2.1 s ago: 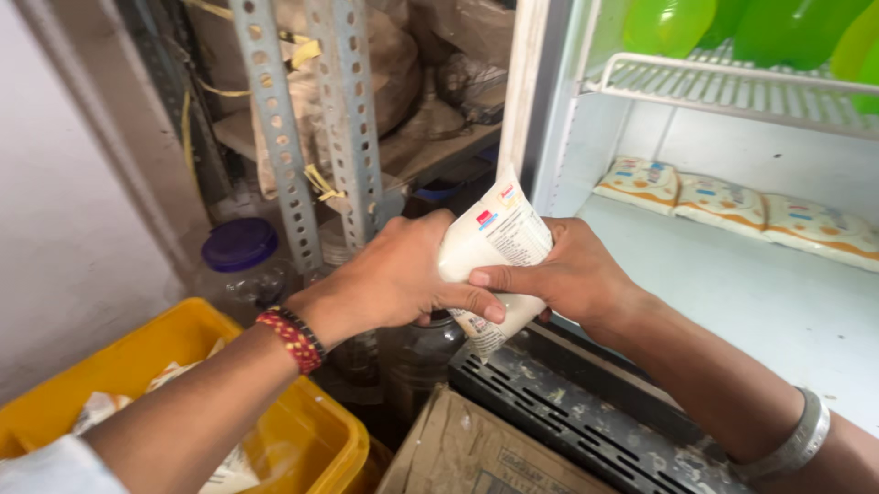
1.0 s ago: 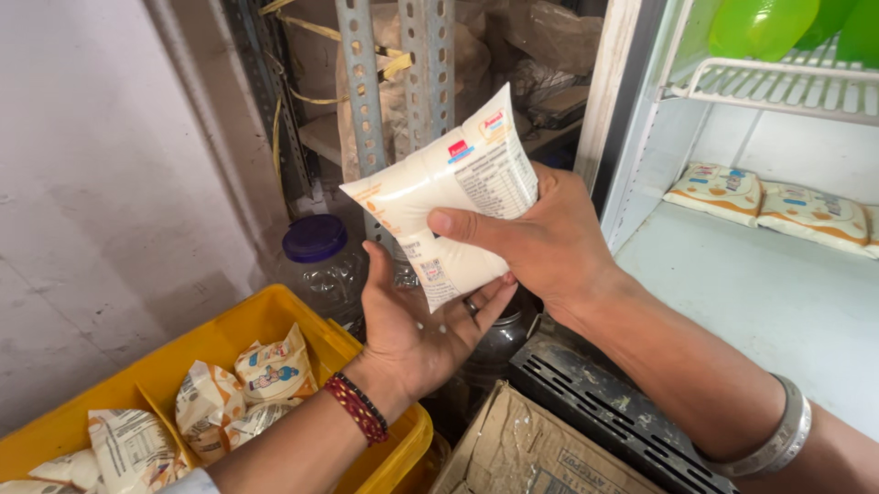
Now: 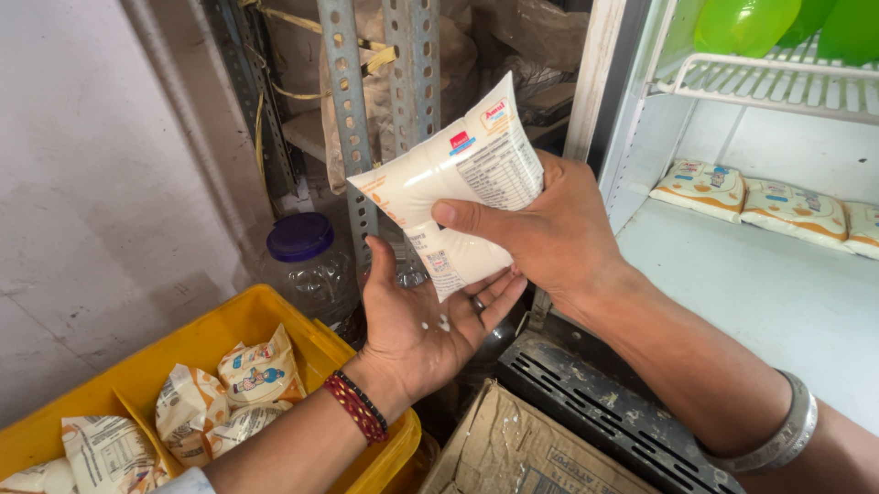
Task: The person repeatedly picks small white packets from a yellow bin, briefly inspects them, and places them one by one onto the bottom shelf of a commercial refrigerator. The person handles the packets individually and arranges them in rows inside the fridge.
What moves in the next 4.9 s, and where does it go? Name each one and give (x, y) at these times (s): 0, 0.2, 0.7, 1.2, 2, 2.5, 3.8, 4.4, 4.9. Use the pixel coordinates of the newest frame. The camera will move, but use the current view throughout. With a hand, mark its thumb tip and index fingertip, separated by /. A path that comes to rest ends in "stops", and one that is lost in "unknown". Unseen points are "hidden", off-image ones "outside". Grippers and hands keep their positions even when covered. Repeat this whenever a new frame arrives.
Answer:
white and orange milk packet: (457, 192) (456, 197) (465, 187) (472, 192) (463, 223) (464, 267) (341, 299) (343, 309) (354, 339)
left hand: (362, 236)/(492, 243) (365, 229)/(480, 225) (361, 229)/(488, 232) (361, 232)/(491, 238) (373, 229)/(471, 219) (403, 229)/(488, 300) (288, 265)/(342, 274) (302, 277)/(342, 290) (329, 294)/(346, 317)
right hand: (445, 217)/(454, 184) (443, 220)/(450, 188) (449, 216)/(461, 180) (453, 221)/(462, 184) (445, 248)/(450, 209) (472, 265)/(462, 230) (319, 306)/(329, 264) (322, 314)/(334, 274) (335, 323)/(339, 326)

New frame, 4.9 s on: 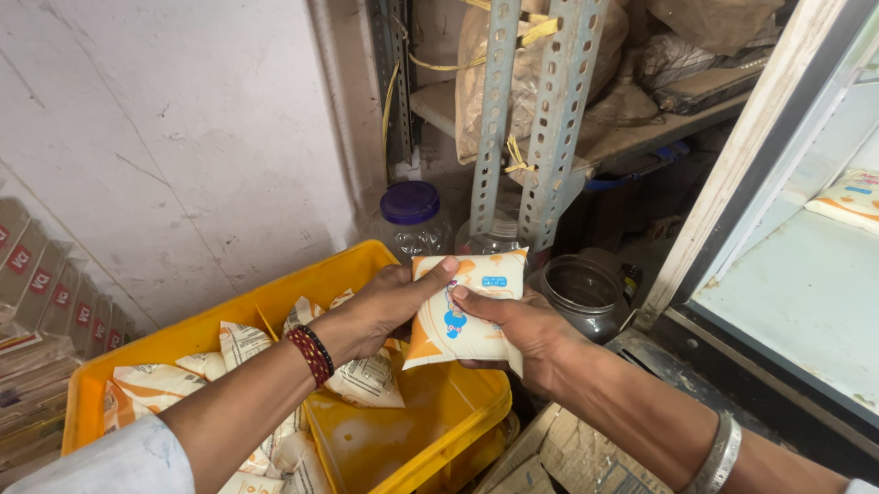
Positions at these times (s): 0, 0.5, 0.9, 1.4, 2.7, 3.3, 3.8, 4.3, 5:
white and orange milk packet: (467, 310) (469, 318) (488, 324) (651, 316) outside outside outside outside outside
left hand: (452, 262)/(457, 288) (463, 268)/(462, 297) (479, 274)/(469, 301) (610, 271)/(582, 296) outside outside outside outside outside
right hand: (457, 291)/(454, 295) (462, 298)/(458, 308) (480, 302)/(473, 312) (652, 277)/(596, 299) outside outside outside outside outside

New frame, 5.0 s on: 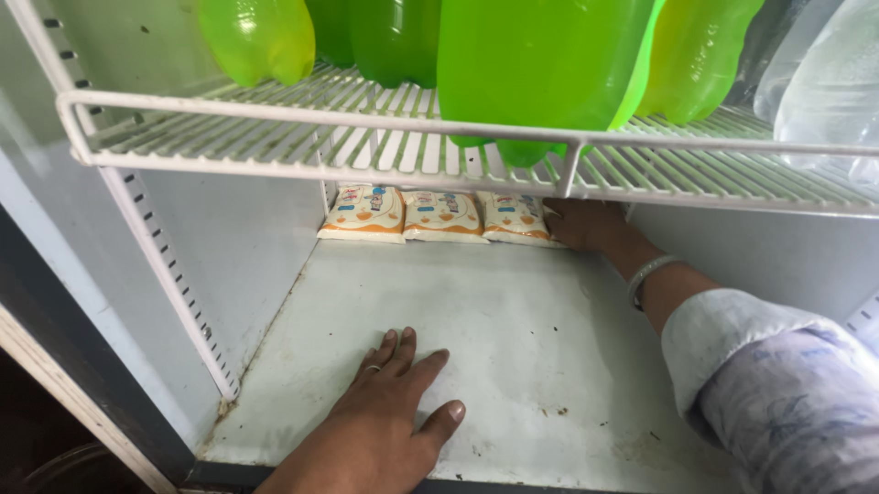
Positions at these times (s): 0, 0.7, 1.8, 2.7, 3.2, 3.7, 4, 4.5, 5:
left hand: (452, 409)/(432, 358) (249, 403)/(273, 378) outside unknown
right hand: (551, 222)/(550, 206) (339, 334)/(378, 296) unknown

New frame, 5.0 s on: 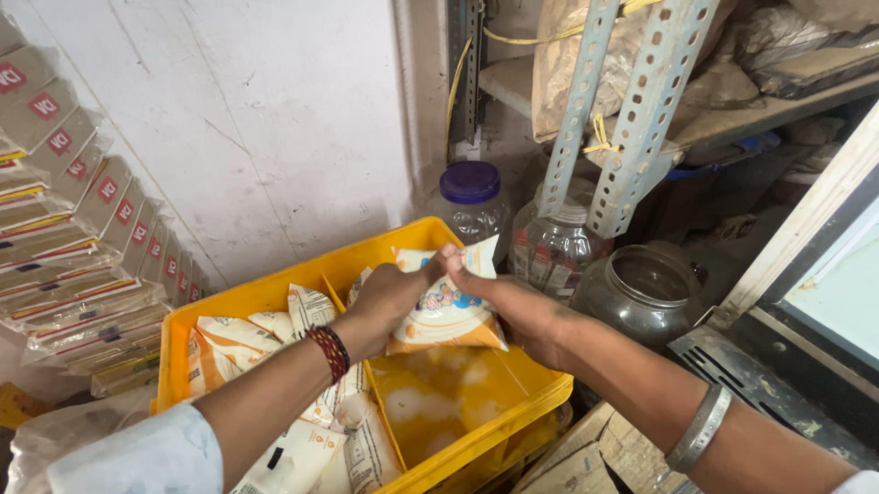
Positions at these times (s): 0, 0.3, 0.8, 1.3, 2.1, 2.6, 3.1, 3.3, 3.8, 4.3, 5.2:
white and orange milk packet: (448, 299) (467, 308) (473, 307) (473, 304) (744, 344) outside outside outside outside outside outside
left hand: (448, 253)/(441, 295) (465, 259)/(455, 303) (473, 255)/(464, 300) (476, 253)/(451, 307) (770, 339)/(751, 336) outside outside outside outside outside outside
right hand: (453, 265)/(437, 299) (465, 266)/(455, 305) (467, 272)/(463, 310) (472, 275)/(462, 302) (713, 298)/(709, 307) outside outside outside outside outside outside

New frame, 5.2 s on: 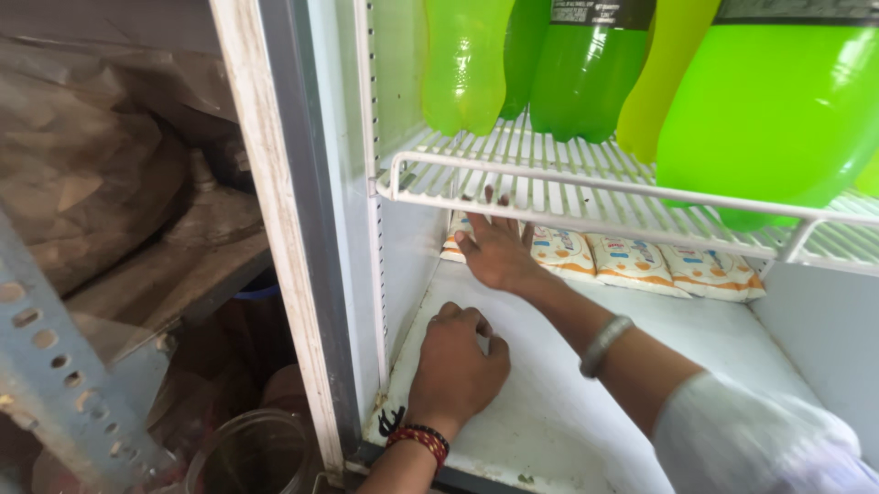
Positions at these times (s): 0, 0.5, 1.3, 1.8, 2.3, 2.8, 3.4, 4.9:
left hand: (493, 340)/(485, 339) (401, 439)/(415, 400) outside outside outside outside unknown
right hand: (457, 234)/(467, 196) (365, 425)/(372, 391) outside outside outside outside outside outside

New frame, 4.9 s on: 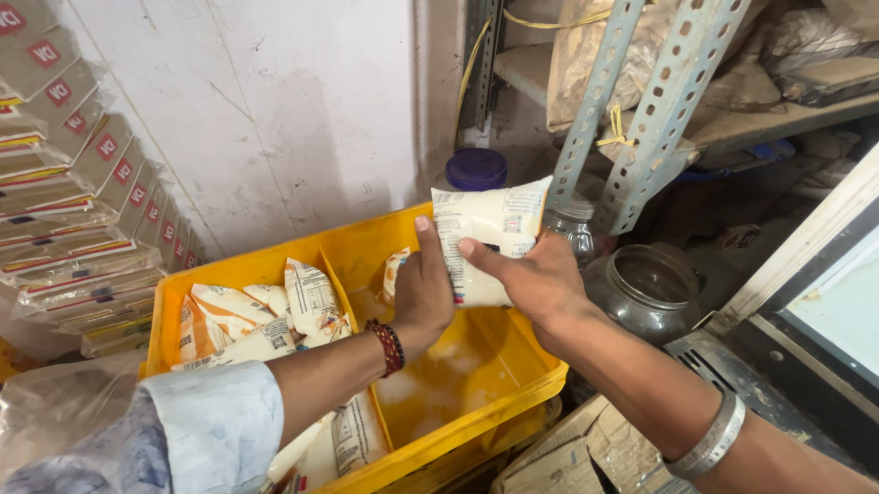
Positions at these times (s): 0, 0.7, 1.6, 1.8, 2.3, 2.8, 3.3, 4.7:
white and orange milk packet: (488, 243) (503, 247) (513, 277) (544, 304) (672, 331) (798, 387) outside outside
left hand: (423, 223)/(462, 259) (412, 208)/(474, 254) (478, 208)/(528, 239) (543, 275)/(551, 276) (625, 272)/(645, 326) (777, 345)/(763, 344) outside outside
right hand: (464, 251)/(465, 232) (488, 253)/(489, 232) (508, 279)/(498, 260) (541, 311)/(530, 289) (698, 338)/(696, 310) outside outside outside

